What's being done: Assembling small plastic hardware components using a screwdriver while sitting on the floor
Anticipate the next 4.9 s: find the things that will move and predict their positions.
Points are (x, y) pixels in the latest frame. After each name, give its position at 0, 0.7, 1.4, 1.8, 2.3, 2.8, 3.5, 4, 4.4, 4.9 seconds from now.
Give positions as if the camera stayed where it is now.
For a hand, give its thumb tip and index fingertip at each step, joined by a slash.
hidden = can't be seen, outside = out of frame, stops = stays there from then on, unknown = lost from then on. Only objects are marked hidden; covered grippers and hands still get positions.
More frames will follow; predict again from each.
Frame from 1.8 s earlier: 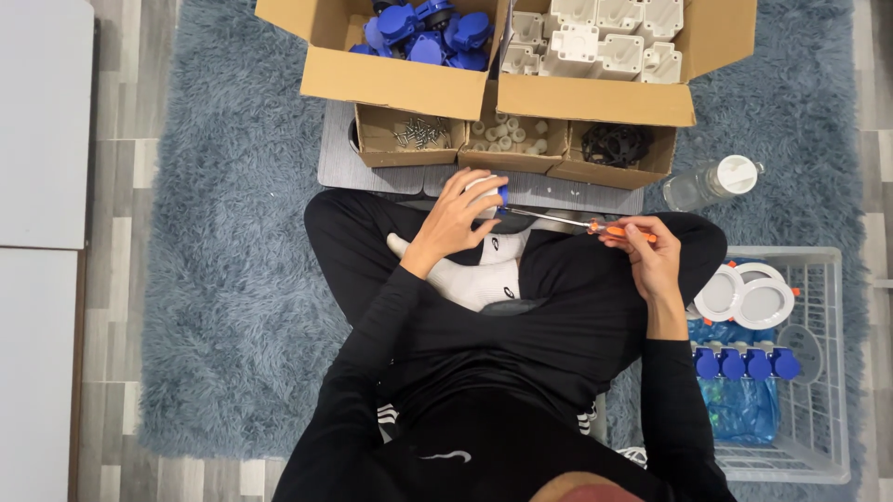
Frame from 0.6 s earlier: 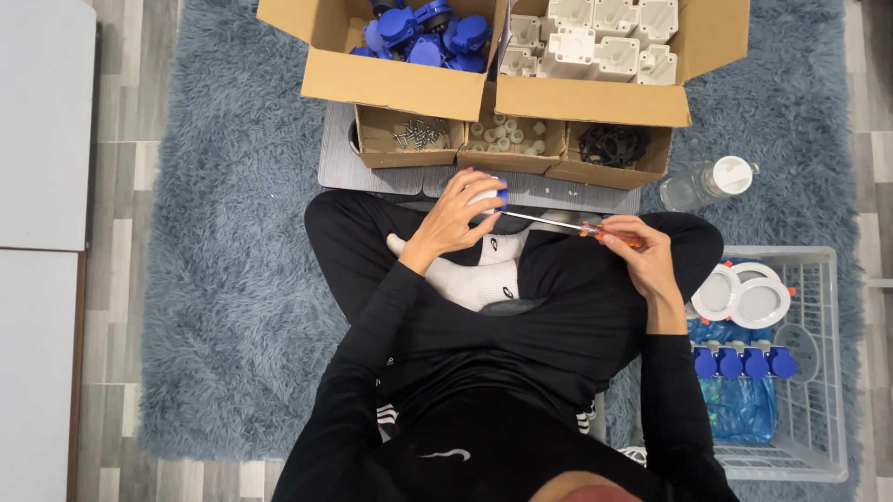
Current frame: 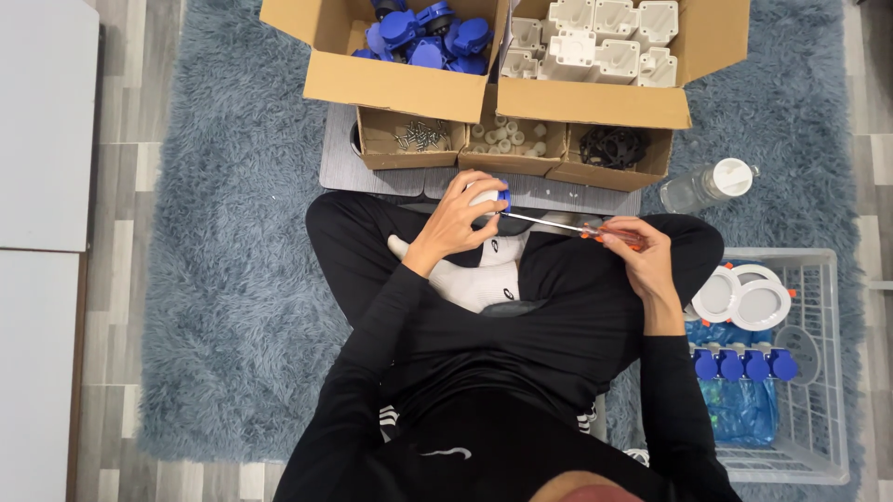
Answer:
orange-handled screwdriver: (576, 229) (574, 230) (577, 229) (588, 229) (577, 247) (544, 298) (531, 291) (535, 296) (525, 289) (499, 285)
blue socket with flip lid: (504, 201) (505, 200) (504, 200) (503, 197) (505, 195) (505, 195) (503, 190) (494, 197) (485, 192) (503, 247)
left hand: (500, 214)/(506, 207) (497, 216)/(506, 207) (497, 216)/(504, 206) (505, 211)/(508, 199) (477, 192)/(480, 189) (420, 147)/(420, 140) (494, 222)/(514, 197) (496, 221)/(506, 189) (493, 214)/(499, 184) (515, 265)/(513, 239)
right hand: (605, 236)/(611, 224) (615, 220)/(601, 223) (612, 225)/(606, 223) (627, 228)/(621, 223) (613, 242)/(604, 239) (558, 291)/(552, 283) (545, 294)/(536, 278) (541, 285)/(537, 282) (530, 283)/(526, 264) (530, 263)/(527, 238)

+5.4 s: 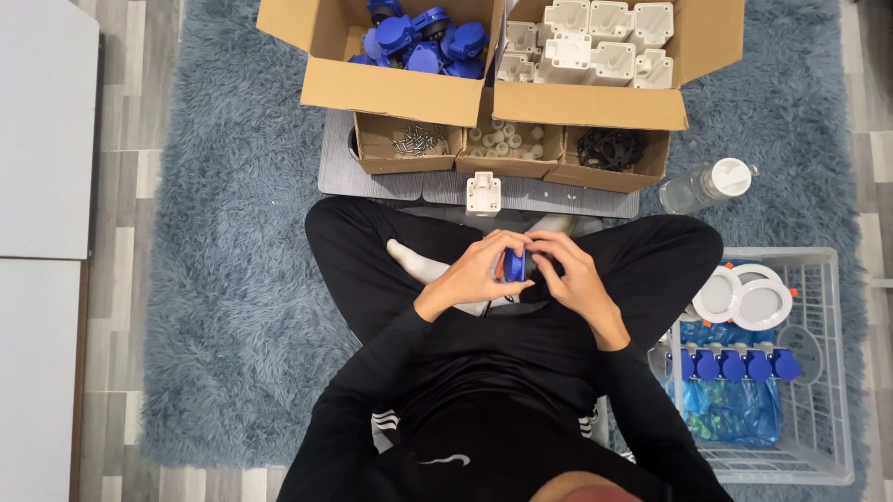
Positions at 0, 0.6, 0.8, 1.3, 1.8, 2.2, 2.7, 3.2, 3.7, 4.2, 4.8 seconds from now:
orange-handled screwdriver: (490, 300) (490, 300) (490, 300) (490, 300) (503, 299) (527, 289) (524, 257) (525, 252) (522, 257) (513, 275) (518, 267)
blue socket with flip lid: (515, 264) (480, 246) (479, 244) (474, 239) (451, 235) (430, 224) (440, 229) (445, 230) (449, 237) (445, 233) (445, 231)
thin black rubber gasket: (527, 262) (612, 183) (633, 149) hidden hidden hidden hidden hidden hidden hidden hidden
left hand: (530, 285)/(521, 259) (497, 264)/(473, 237) (490, 252)/(471, 230) (463, 232)/(478, 218) (430, 220)/(458, 215) (419, 213)/(435, 211) (449, 218)/(453, 219) (458, 216)/(458, 222) (468, 225)/(463, 233) (467, 217)/(459, 231) (465, 212)/(458, 231)
right hand: (532, 252)/(525, 246) (641, 183)/(631, 183) (659, 153)/(659, 144) (513, 293)/(504, 278) (514, 302)/(516, 287) (549, 308)/(544, 295) (553, 276)/(554, 264) (553, 278)/(555, 267) (552, 281)/(547, 270) (537, 294)/(521, 299) (531, 289)/(526, 275)

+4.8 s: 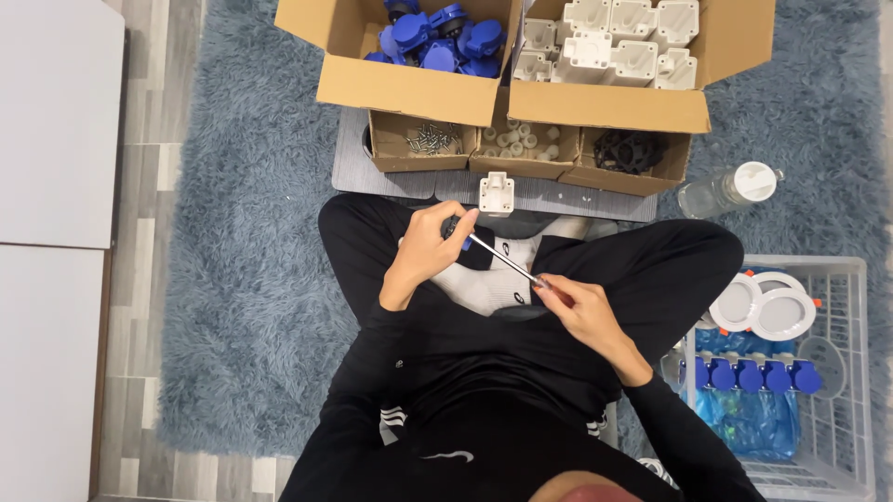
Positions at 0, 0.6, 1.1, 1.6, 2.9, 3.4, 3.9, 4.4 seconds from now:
orange-handled screwdriver: (526, 275) (515, 281) (518, 275) (519, 285) (513, 282) (510, 285) (500, 292) (539, 313)
left hand: (476, 213)/(469, 232) (471, 216)/(464, 233) (468, 209)/(459, 222) (475, 213)/(467, 228) (472, 212)/(458, 227) (470, 211)/(459, 230) (461, 214)/(453, 225) (478, 244)/(467, 209)
right hand: (542, 292)/(537, 278) (536, 296)/(519, 293) (533, 294)/(527, 282) (540, 291)/(525, 306) (526, 302)/(524, 286) (526, 299)/(518, 291) (518, 302)/(507, 315) (553, 324)/(553, 313)

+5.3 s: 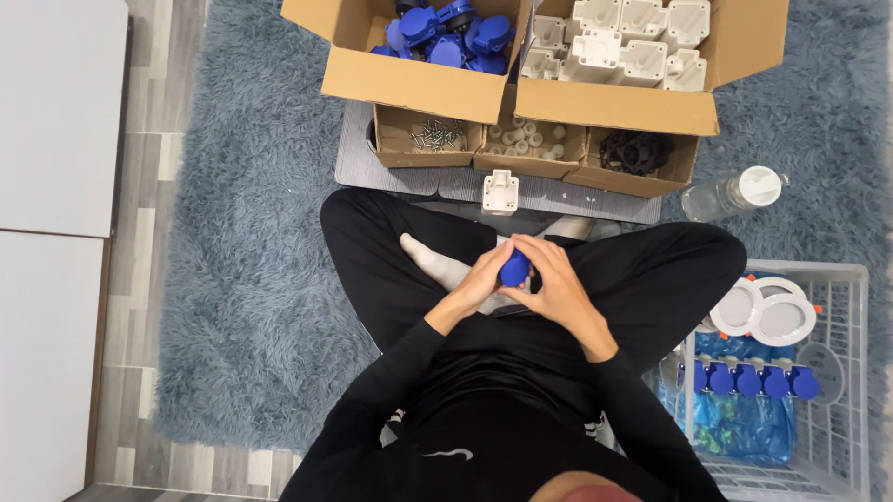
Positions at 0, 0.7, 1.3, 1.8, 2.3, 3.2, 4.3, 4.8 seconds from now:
left hand: (512, 240)/(529, 252) (519, 253)/(530, 292) (516, 244)/(531, 249) (525, 269)/(524, 228) (516, 274)/(520, 233) (507, 251)/(517, 230) (505, 249)/(517, 236) (519, 272)/(519, 232)
right hand: (500, 291)/(510, 241) (556, 260)/(531, 255) (500, 280)/(517, 241) (524, 260)/(526, 232) (522, 268)/(527, 239) (520, 267)/(524, 245) (528, 261)/(520, 248) (531, 261)/(530, 237)

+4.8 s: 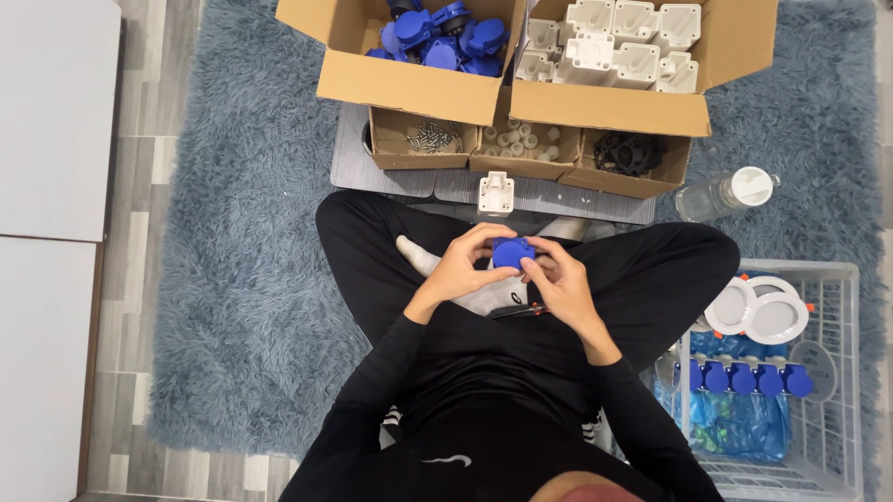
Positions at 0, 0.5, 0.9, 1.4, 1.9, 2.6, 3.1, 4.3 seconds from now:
left hand: (516, 273)/(515, 234) (511, 261)/(510, 227) (516, 272)/(515, 231) (514, 263)/(515, 228) (509, 255)/(515, 232) (512, 261)/(511, 226) (514, 264)/(514, 233) (511, 257)/(506, 247)
right hand: (528, 263)/(527, 239) (522, 268)/(526, 235) (527, 260)/(527, 237) (524, 266)/(526, 233) (520, 268)/(519, 246) (521, 266)/(523, 239) (522, 265)/(525, 235) (503, 278)/(520, 239)

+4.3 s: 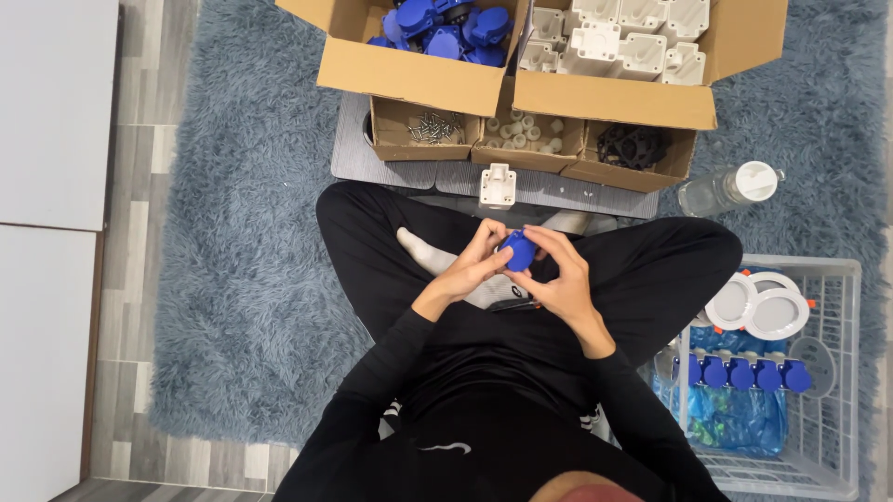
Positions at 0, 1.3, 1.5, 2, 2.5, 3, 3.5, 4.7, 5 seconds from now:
blue socket with flip lid: (516, 251) (519, 240) (519, 242) (523, 247) (519, 250) (516, 246) (512, 246) (505, 244) (480, 242)
left hand: (513, 249)/(508, 240) (517, 257)/(522, 217) (522, 267)/(519, 214) (518, 272)/(520, 217) (512, 257)/(526, 227) (514, 260)/(523, 230) (509, 246)/(519, 221) (509, 256)/(514, 220) (483, 218)/(499, 205)
right hand: (504, 270)/(522, 231) (525, 256)/(537, 222) (537, 252)/(540, 221) (520, 261)/(532, 230) (515, 266)/(525, 235) (527, 251)/(526, 226) (521, 259)/(522, 240) (519, 261)/(528, 225) (525, 250)/(527, 222)

